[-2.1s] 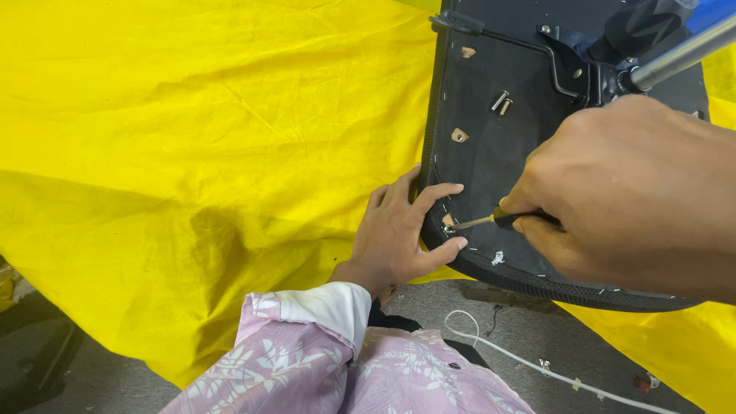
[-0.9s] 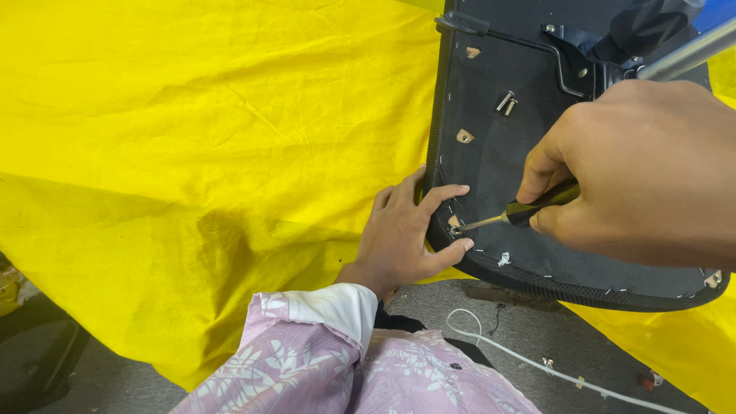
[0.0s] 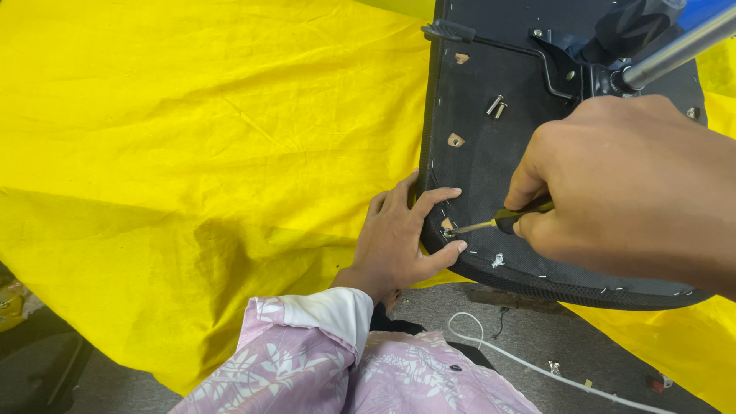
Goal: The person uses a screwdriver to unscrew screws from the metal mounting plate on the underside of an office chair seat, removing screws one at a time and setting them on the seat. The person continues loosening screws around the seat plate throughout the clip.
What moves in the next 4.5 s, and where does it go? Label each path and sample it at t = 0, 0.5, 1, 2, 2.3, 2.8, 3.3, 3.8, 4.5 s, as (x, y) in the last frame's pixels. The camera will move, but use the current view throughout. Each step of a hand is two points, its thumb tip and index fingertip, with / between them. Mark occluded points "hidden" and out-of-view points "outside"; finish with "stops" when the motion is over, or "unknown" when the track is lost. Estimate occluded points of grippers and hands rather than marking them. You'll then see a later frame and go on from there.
black-handled screwdriver: (505, 220) (533, 211) (543, 188) (579, 203) (575, 199) (567, 199) (570, 196) (569, 200) (562, 204)
silver screw: (449, 233) (452, 230) (458, 254) stops
left hand: (460, 250)/(456, 190) (461, 246)/(455, 187) (464, 252)/(461, 189) (454, 244)/(450, 206) (450, 212)/(443, 197) (466, 175)/(432, 157) (469, 172)/(435, 153) (472, 176)/(432, 151) (505, 147)/(497, 117)
right hand: (536, 225)/(529, 212) (557, 224)/(553, 190) (551, 214)/(551, 190) (551, 215)/(546, 216) (547, 214)/(542, 215) (543, 216)/(538, 217) (545, 213)/(542, 214) (545, 218)/(543, 219) (538, 221)/(535, 221)

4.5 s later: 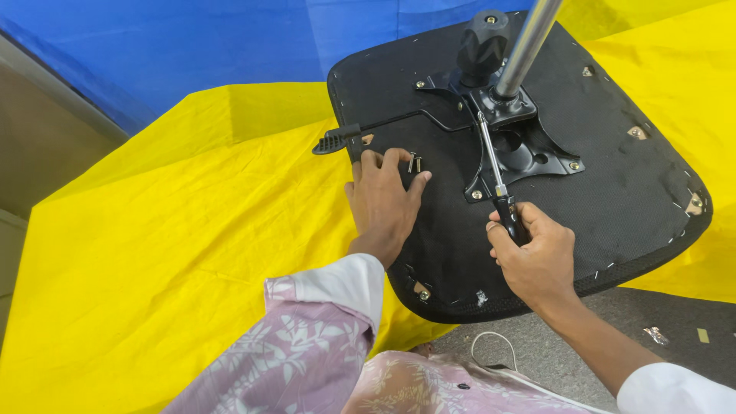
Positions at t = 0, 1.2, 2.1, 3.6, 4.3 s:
black-handled screwdriver: (503, 197) (485, 189) (473, 162) (423, 145) (405, 151)
silver screw: (419, 164) (395, 206) (401, 214) (395, 211) (394, 212)
left hand: (427, 177)/(407, 158) (390, 211)/(390, 196) (398, 221)/(397, 204) (399, 224)/(400, 212) (402, 225)/(401, 213)
right hand: (492, 223)/(492, 222) (481, 231)/(488, 208) (497, 163)/(507, 128) (439, 142)/(432, 82) (441, 133)/(402, 78)

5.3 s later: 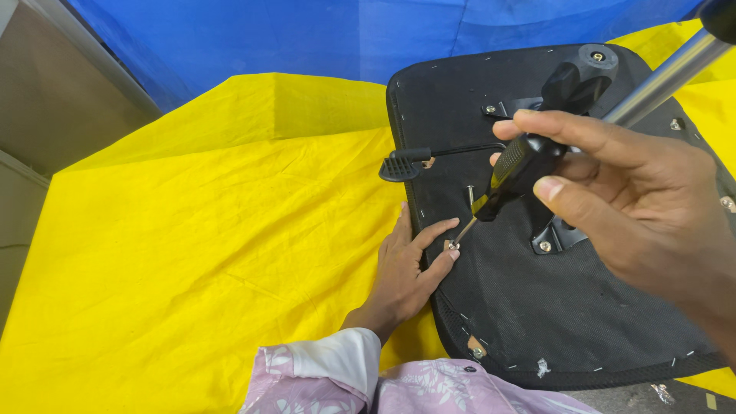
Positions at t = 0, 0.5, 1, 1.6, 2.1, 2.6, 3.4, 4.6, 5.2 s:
black-handled screwdriver: (498, 193) (494, 196) (499, 194) (496, 202) (495, 201) (493, 204) (486, 206) (499, 205) (496, 211)
left hand: (454, 255)/(456, 222) (450, 251)/(455, 223) (452, 252)/(456, 224) (452, 250)/(457, 223) (453, 253)/(455, 221) (453, 252)/(455, 220) (454, 253)/(455, 223) (450, 254)/(452, 239) (456, 256)/(455, 222)
right hand: (547, 191)/(525, 126) (535, 186)/(509, 125) (534, 181)/(519, 119) (522, 189)/(526, 144) (530, 188)/(534, 145) (524, 193)/(523, 156) (529, 188)/(505, 156) (541, 212)/(529, 187) (547, 225)/(533, 198)

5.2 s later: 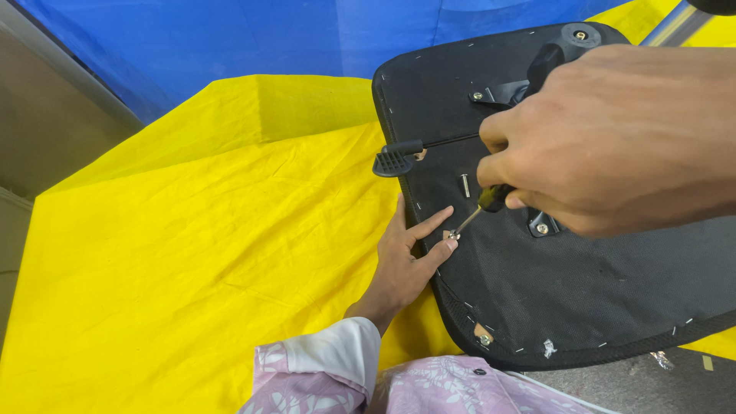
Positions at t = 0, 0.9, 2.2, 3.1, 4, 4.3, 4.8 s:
black-handled screwdriver: (493, 197) (493, 201) (485, 193) (477, 184) stops
right hand: (545, 207)/(529, 181) (547, 207)/(511, 186) (537, 197)/(503, 168) (511, 185)/(504, 170) (524, 194)/(491, 178) (511, 171)/(491, 167) (511, 176)/(488, 164)

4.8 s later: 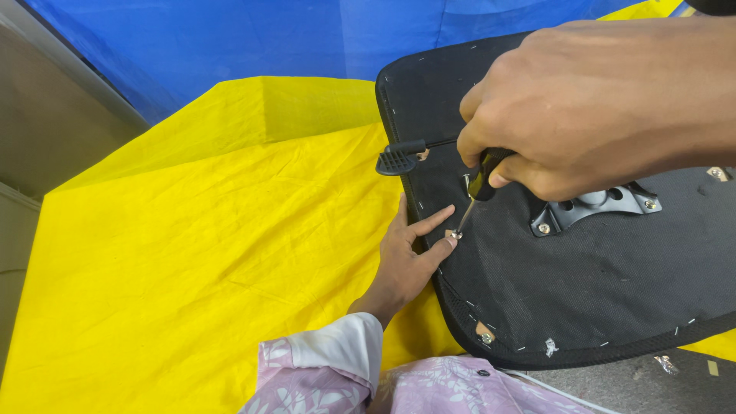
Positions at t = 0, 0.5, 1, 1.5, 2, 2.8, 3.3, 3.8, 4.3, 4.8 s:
right hand: (512, 175)/(489, 164) (515, 188)/(490, 171) (528, 194)/(498, 178) (530, 191)/(496, 172) (523, 193)/(489, 164) (518, 178)/(487, 172) (527, 183)/(496, 167) (523, 185)/(498, 166) stops

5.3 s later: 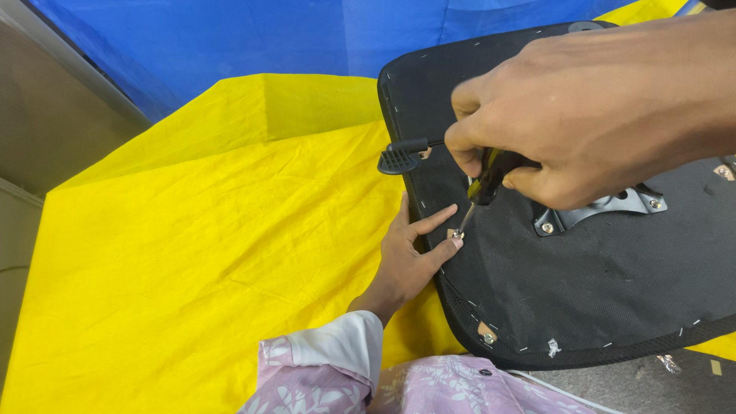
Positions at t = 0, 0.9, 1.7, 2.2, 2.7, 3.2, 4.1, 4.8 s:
right hand: (534, 180)/(500, 166) (506, 174)/(493, 164) (506, 180)/(486, 154) (507, 174)/(496, 163) (490, 169)/(491, 160) (506, 179)/(500, 170) (516, 186)/(496, 158) (514, 186)/(500, 180)

